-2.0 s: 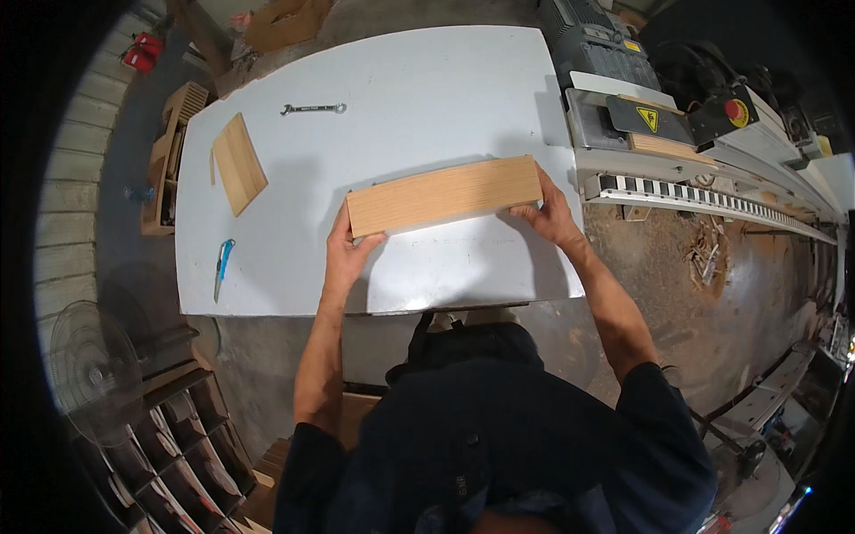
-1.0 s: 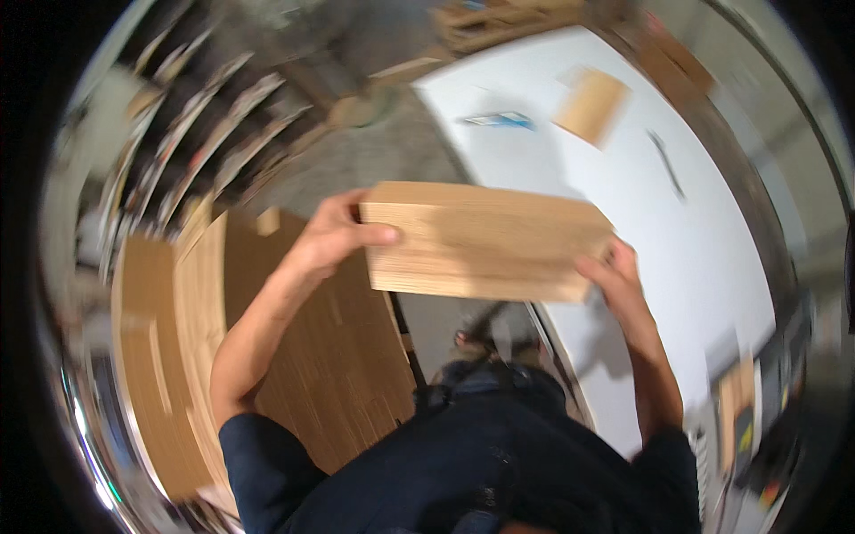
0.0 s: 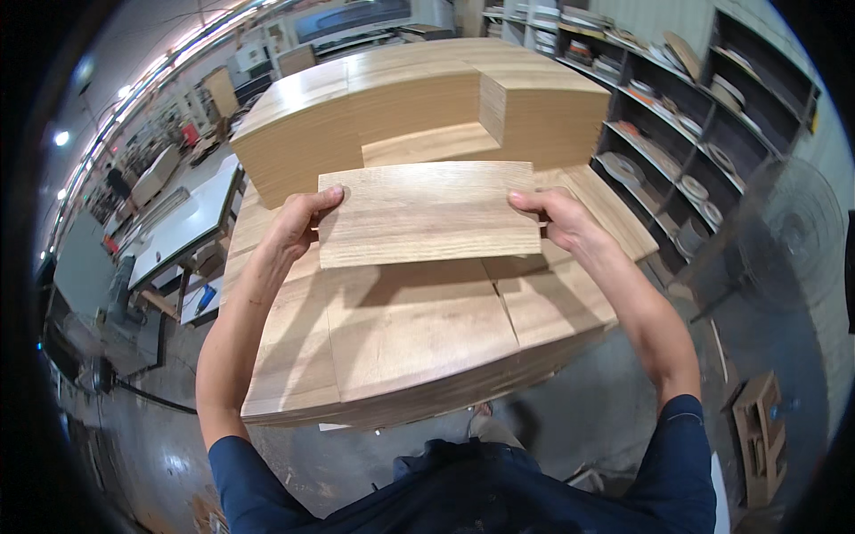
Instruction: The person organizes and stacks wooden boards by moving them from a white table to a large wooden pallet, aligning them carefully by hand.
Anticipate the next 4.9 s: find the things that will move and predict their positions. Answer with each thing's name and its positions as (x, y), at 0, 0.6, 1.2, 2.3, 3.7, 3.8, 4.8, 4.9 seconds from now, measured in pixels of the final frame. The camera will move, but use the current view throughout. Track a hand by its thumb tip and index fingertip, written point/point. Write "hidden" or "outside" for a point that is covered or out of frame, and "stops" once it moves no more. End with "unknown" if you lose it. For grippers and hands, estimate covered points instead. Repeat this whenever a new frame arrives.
stack of wooden boards: (427, 212) (402, 138) (405, 134) (448, 123) (447, 114) (442, 115) (437, 125) (437, 125)
left hand: (339, 190)/(343, 196) (333, 143)/(333, 155) (328, 144)/(333, 157) (371, 181)/(359, 180) (331, 155)/(344, 154) (331, 154)/(350, 152) (344, 171)/(361, 170) (348, 170)/(364, 168)
right hand: (510, 196)/(508, 200) (465, 119)/(465, 126) (484, 172)/(490, 167) (499, 154)/(516, 163) (510, 177)/(520, 187) (509, 177)/(519, 187) (558, 265)/(557, 259) (598, 307)/(599, 300)

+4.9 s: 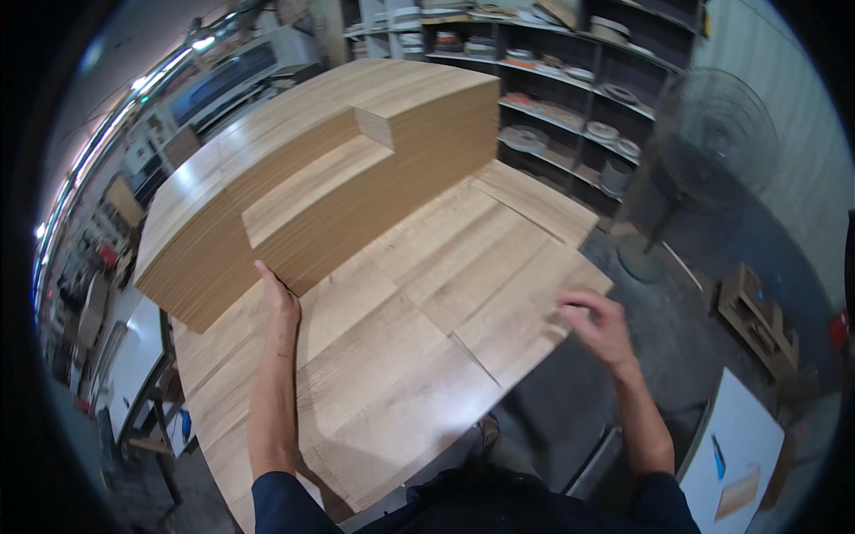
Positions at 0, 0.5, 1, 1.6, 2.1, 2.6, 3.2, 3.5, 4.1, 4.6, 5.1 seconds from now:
right hand: (566, 312)/(563, 304) outside outside outside outside outside unknown

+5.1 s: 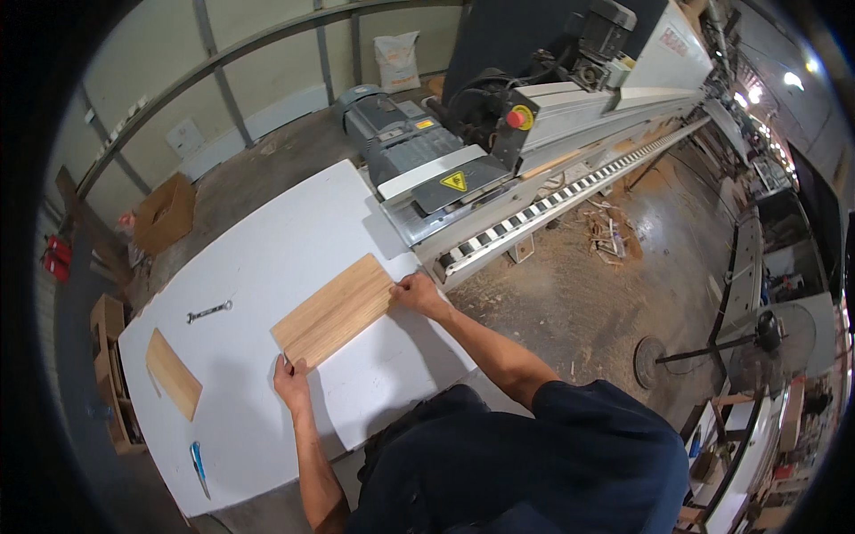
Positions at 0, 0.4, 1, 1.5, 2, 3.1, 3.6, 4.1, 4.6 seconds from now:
wooden board: (550, 164) (550, 164) (550, 164) (329, 280) (238, 375) (262, 354) (258, 356) (270, 343) (270, 350)
left hand: (300, 361)/(281, 354) (301, 363)/(283, 356) (292, 370)/(277, 363) (340, 346)/(336, 341) (300, 349)/(296, 336) (317, 366)/(292, 352) (309, 364)/(298, 353) (308, 371)/(298, 354) (307, 373)/(297, 354)
right hand: (392, 290)/(399, 290) (393, 291)/(400, 291) (419, 228)/(407, 245) (390, 262)/(384, 263) (404, 283)/(403, 286) (405, 299)/(405, 286) (400, 296)/(401, 291) (401, 291)/(400, 288) (402, 290)/(399, 286)

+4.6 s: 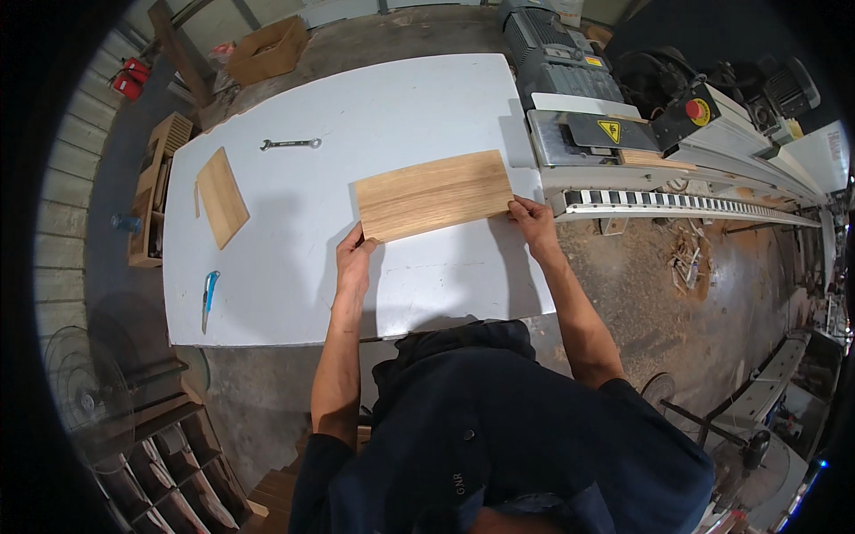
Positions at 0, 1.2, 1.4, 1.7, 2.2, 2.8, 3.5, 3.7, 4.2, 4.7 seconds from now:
stack of wooden boards: (434, 196) (424, 199) (385, 210) (430, 200) (434, 193) (431, 203) (427, 230) (427, 229) (414, 238) (351, 331)
wooden board: (434, 195) (427, 197) (387, 209) hidden hidden hidden hidden hidden hidden hidden
wooden board: (655, 159) (546, 152) (492, 174) (439, 187) (434, 192) hidden hidden hidden hidden hidden
left hand: (375, 240)/(373, 217) (379, 228)/(376, 219) (371, 220)/(372, 215) (374, 211)/(378, 213) (381, 208)/(379, 211) (384, 212)/(379, 209) (382, 265)/(347, 233) (381, 265)/(345, 234) (375, 278)/(343, 251) (345, 352)/(303, 323)
right hand: (512, 202)/(509, 197) (522, 175)/(520, 183) (464, 212)/(461, 214) (408, 235)/(406, 239) (510, 182)/(518, 181) (488, 188)/(497, 177) (491, 234)/(512, 185) (495, 233)/(509, 191) (501, 227)/(501, 194) (473, 240)/(463, 218)

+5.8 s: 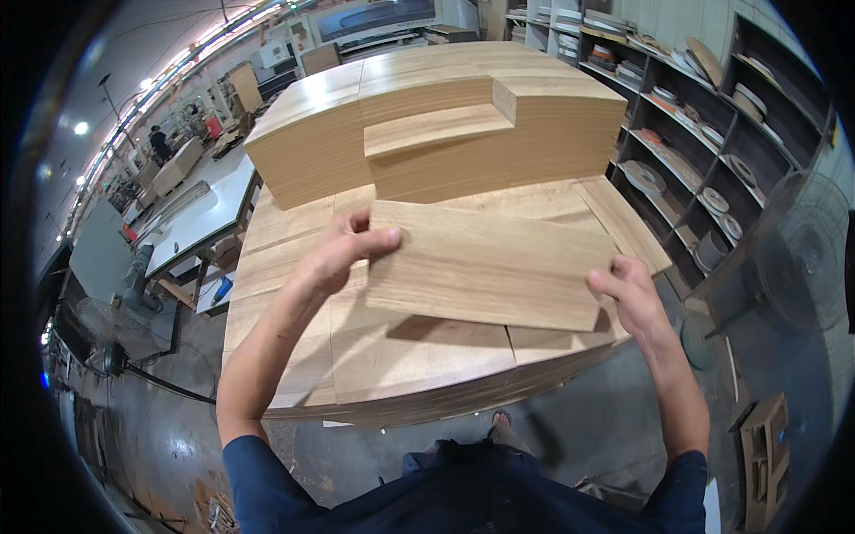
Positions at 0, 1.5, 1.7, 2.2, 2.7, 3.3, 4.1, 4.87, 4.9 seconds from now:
stack of wooden boards: (489, 266) (433, 122) (438, 120) (436, 118) (435, 115) stops
left hand: (400, 234)/(400, 224) (365, 108)/(362, 128) (371, 104)/(365, 127) (382, 155)/(375, 144) (350, 134)/(352, 130) (332, 122)/(355, 121) (332, 120)/(352, 116) (315, 127)/(314, 121) (318, 126)/(313, 120)
right hand: (592, 276)/(589, 268) (512, 132)/(524, 133) (514, 129)/(526, 133) (514, 134)/(526, 135) (519, 132)/(527, 135) (549, 194)/(548, 177) (561, 439)/(558, 452) (594, 427)/(633, 447) (600, 420)/(640, 439)

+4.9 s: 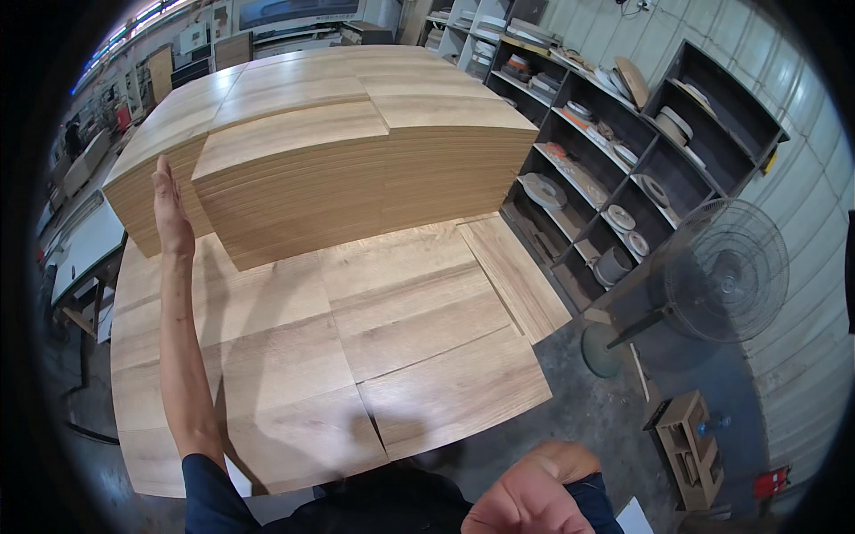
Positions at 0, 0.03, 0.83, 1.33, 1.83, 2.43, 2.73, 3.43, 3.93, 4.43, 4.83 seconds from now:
left hand: (154, 177)/(163, 159) (155, 177)/(162, 159) (384, 230)/(364, 169) (577, 435)/(621, 445) outside outside outside outside unknown
right hand: outside outside (547, 515)/(564, 528) outside unknown

